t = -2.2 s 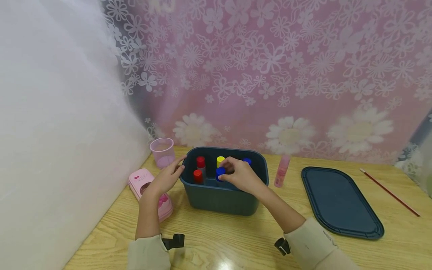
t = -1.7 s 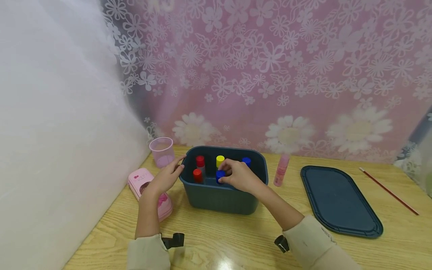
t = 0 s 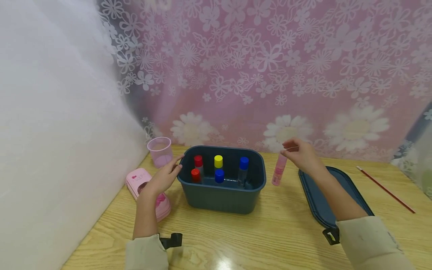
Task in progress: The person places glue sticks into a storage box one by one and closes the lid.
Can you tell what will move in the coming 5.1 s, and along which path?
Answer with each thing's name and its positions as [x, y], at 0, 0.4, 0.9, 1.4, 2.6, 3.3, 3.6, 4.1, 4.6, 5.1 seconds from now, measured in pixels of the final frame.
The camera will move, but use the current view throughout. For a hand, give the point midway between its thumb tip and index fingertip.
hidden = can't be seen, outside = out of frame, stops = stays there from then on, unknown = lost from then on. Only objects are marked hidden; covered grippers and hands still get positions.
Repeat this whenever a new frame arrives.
pink glue stick: [279, 170] [279, 170] [279, 170] [282, 158] [248, 160] [244, 173] [244, 176] [244, 178] stops
right hand: [285, 148] [286, 156] [286, 156] [290, 142] [253, 144] [247, 164] [247, 169] [246, 175] [247, 177] [247, 178]

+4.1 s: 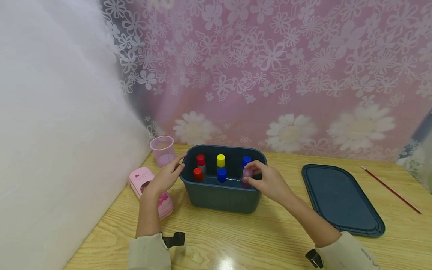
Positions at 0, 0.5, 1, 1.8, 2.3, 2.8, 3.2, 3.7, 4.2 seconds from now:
right hand: [248, 174] [250, 177] [250, 178] [254, 175] [303, 172] [363, 196] [387, 204] [387, 215] [381, 219]

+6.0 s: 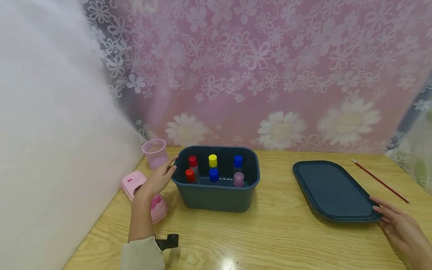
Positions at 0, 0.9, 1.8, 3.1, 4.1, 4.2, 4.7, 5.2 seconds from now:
dark blue storage box lid: hidden [335, 191] [337, 184] [313, 153] [262, 129] [254, 130] [241, 140] [231, 138]
left hand: [182, 161] [183, 161] [184, 161] [194, 151] [204, 131] [204, 131] [205, 139] [199, 143]

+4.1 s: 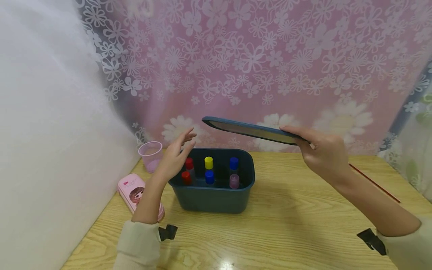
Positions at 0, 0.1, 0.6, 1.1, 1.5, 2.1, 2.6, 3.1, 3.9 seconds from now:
dark blue storage box lid: [257, 131] [248, 132] [236, 142] [226, 141] [222, 146] [210, 157] [210, 166] stops
left hand: [199, 134] [199, 133] [200, 142] [194, 146] [189, 150] [177, 162] [178, 171] [179, 174] [180, 175]
right hand: [290, 133] [285, 136] [271, 147] [267, 146] [260, 150] [250, 166] [247, 176] stops

